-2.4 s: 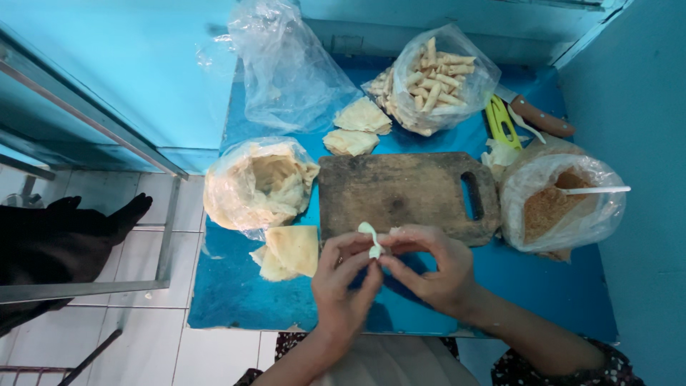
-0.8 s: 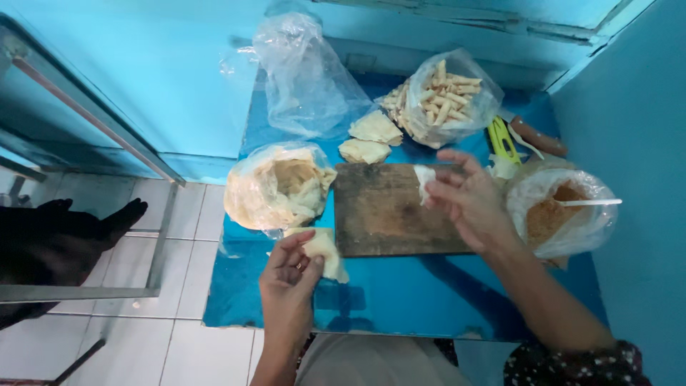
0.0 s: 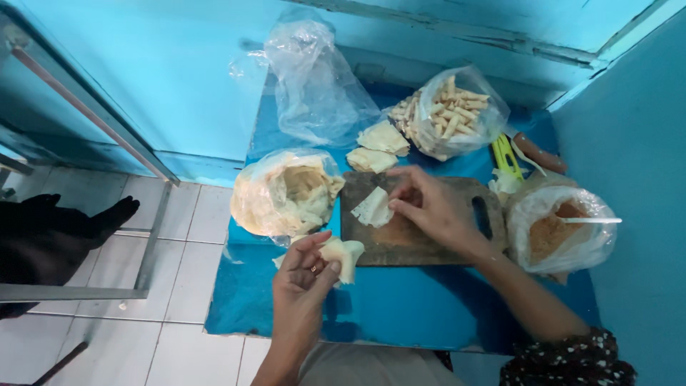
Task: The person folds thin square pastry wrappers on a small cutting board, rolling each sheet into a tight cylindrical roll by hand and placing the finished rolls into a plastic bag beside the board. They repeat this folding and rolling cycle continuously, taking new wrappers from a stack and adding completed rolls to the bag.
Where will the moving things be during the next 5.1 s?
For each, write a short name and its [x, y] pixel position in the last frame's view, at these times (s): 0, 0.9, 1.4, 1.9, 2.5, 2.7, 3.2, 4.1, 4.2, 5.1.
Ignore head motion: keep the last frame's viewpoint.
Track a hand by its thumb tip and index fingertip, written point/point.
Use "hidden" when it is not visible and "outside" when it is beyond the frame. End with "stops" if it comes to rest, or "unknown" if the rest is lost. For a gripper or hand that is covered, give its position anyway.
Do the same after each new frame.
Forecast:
thin pastry wrapper: [342, 257] [388, 247] [390, 252] [382, 249] [386, 235] stops
left hand: [338, 265]/[329, 234] [366, 257]/[366, 242] [357, 240]/[376, 219] [360, 247]/[359, 221] [359, 251]/[361, 226] [368, 244]/[365, 216] [375, 247]/[371, 219] [369, 252]/[371, 220] [369, 252]/[371, 220] [358, 249]/[360, 225]
right hand: [391, 206]/[389, 175] [396, 251]/[388, 202] [389, 278]/[382, 224] [398, 255]/[389, 220] [396, 239]/[395, 224] [415, 230]/[406, 213] [319, 184]/[316, 182] [405, 219]/[388, 201] [408, 219]/[395, 189] [395, 258]/[381, 232]

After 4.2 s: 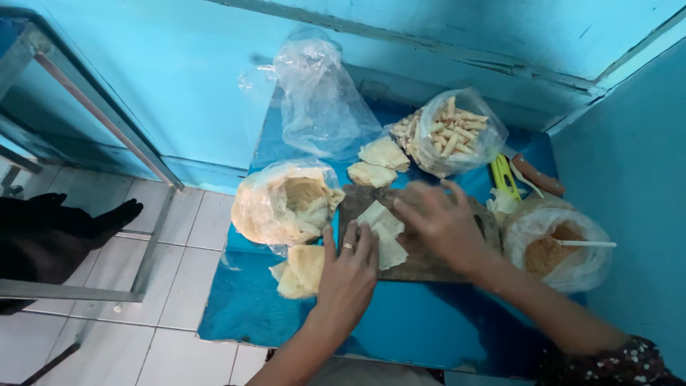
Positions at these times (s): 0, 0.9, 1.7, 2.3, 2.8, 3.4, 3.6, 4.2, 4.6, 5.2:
left hand: [366, 265]/[369, 234] [355, 263]/[358, 238] [354, 253]/[351, 244] [359, 254]/[348, 250] [355, 253]/[349, 249] [354, 253]/[354, 241] [361, 254]/[364, 244] [370, 253]/[373, 244] [365, 252]/[364, 245] [367, 248]/[366, 244]
right hand: [406, 234]/[394, 204] [392, 273]/[379, 246] [510, 280]/[511, 252] [482, 238]/[497, 205] [391, 263]/[383, 244] [403, 253]/[407, 222] [401, 247]/[408, 212] [394, 251]/[403, 222] [392, 270]/[396, 237] [386, 245]/[386, 225]

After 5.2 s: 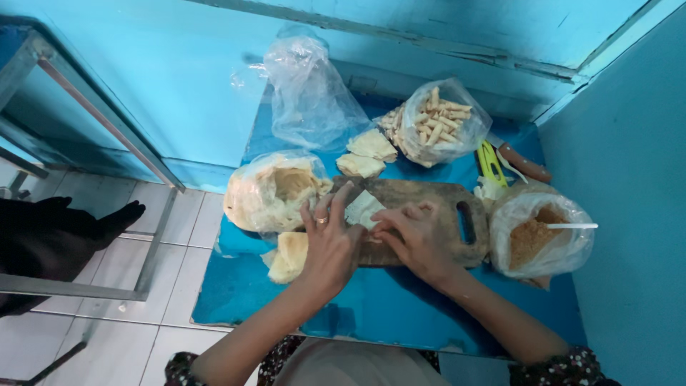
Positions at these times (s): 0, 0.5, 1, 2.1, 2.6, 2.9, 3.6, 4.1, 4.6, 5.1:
thin pastry wrapper: [370, 229] [365, 228] [369, 224] [375, 218] [371, 219] [375, 220] [373, 219] [374, 214] [368, 219] [367, 225]
left hand: [360, 238]/[358, 235] [359, 235]/[356, 229] [366, 228]/[362, 225] [363, 226]/[374, 205] [357, 240]/[359, 226] [351, 245]/[371, 217] [346, 244]/[358, 213] [360, 235]/[368, 212] [354, 249]/[355, 237] [353, 255]/[354, 227]
right hand: [378, 236]/[377, 216] [373, 227]/[374, 208] [379, 225]/[379, 207] [381, 212]/[378, 196] [372, 214]/[374, 194] [374, 212]/[375, 196] [372, 214]/[368, 210] [373, 214]/[380, 191] [372, 215]/[374, 199] [361, 222]/[363, 215]

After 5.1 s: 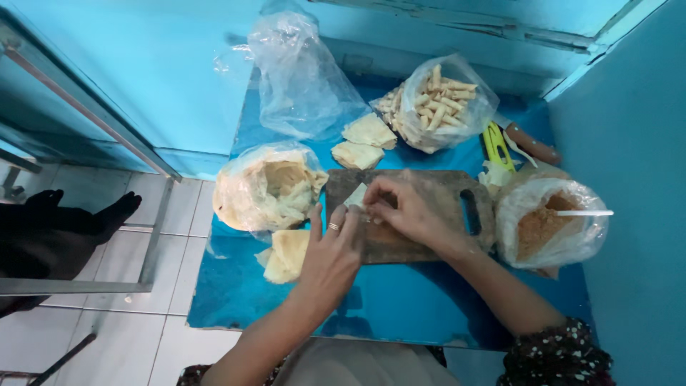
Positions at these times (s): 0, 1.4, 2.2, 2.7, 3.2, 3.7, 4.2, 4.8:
thin pastry wrapper (small, ragged): [357, 197] [357, 197] [357, 197] [357, 197] [357, 197] [357, 197] [357, 197] [361, 219]
left hand: [354, 246]/[354, 217] [359, 258]/[368, 232] [338, 220]/[331, 213] [354, 221]/[341, 204] [340, 234]/[344, 213] [345, 225]/[347, 211] [349, 218]/[343, 213] [347, 217]/[345, 209]
right hand: [361, 212]/[362, 204] [510, 142]/[528, 111] [516, 238]/[506, 214] [397, 215]/[401, 174] [385, 235]/[380, 211] [540, 225]/[563, 197] [530, 235]/[548, 208] [369, 231]/[365, 206]

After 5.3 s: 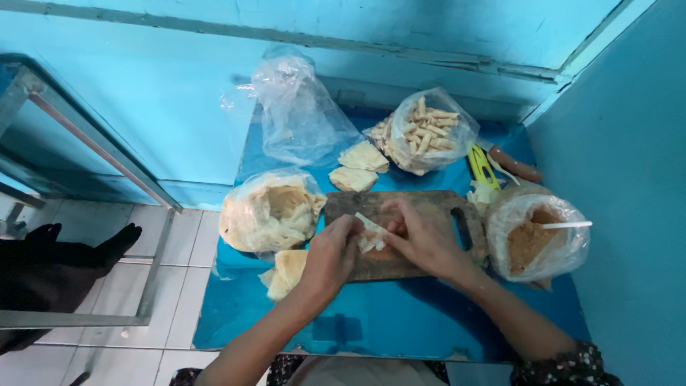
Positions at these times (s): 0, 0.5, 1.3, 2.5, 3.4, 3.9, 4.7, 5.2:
thin pastry wrapper (small, ragged): [371, 233] [364, 232] [365, 229] [360, 222] [360, 219] [356, 217] [357, 213] [359, 192]
left hand: [356, 235]/[357, 228] [354, 239]/[360, 225] [349, 251]/[356, 239] [356, 228]/[354, 221] [354, 231]/[352, 220] [352, 222]/[353, 208] [318, 198]/[327, 172] [305, 190]/[302, 169]
right hand: [388, 237]/[388, 208] [382, 231]/[382, 206] [381, 260]/[376, 234] [365, 231]/[365, 218] [370, 236]/[366, 215] [366, 224]/[366, 211] [368, 228]/[355, 198] [370, 193]/[361, 175]

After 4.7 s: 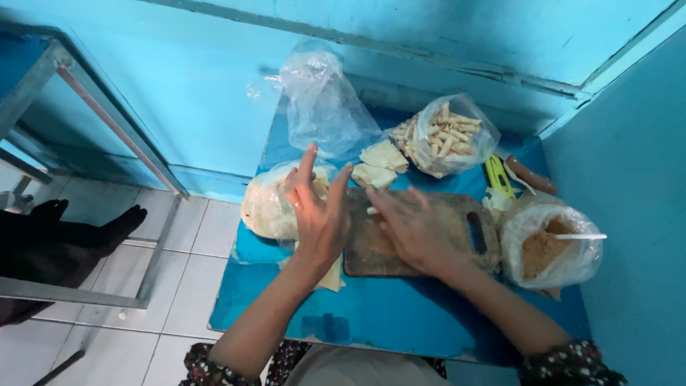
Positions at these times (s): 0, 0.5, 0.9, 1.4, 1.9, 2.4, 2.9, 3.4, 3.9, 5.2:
thin pastry wrapper (small, ragged): [374, 210] [376, 190] hidden hidden hidden hidden hidden hidden hidden hidden
stack of pale yellow wrappers: [328, 273] [328, 273] [328, 273] [341, 250] [397, 258] [504, 279] [485, 267] [378, 233] [387, 233] [434, 187]
left hand: [334, 193]/[347, 167] [325, 184]/[325, 162] [301, 272]/[283, 259] [301, 280]/[290, 255] [328, 281]/[336, 261] [385, 290]/[397, 243] [404, 272]/[405, 216] [344, 243]/[349, 229] [359, 244]/[360, 232] [334, 247]/[328, 217]
right hand: [381, 227]/[371, 196] [385, 193]/[377, 174] [381, 199]/[383, 173] [345, 246]/[350, 225] [398, 267]/[403, 240] [492, 306]/[501, 289] [463, 274]/[461, 244] [402, 212]/[410, 166] [398, 249]/[403, 189] [420, 188]/[426, 144]

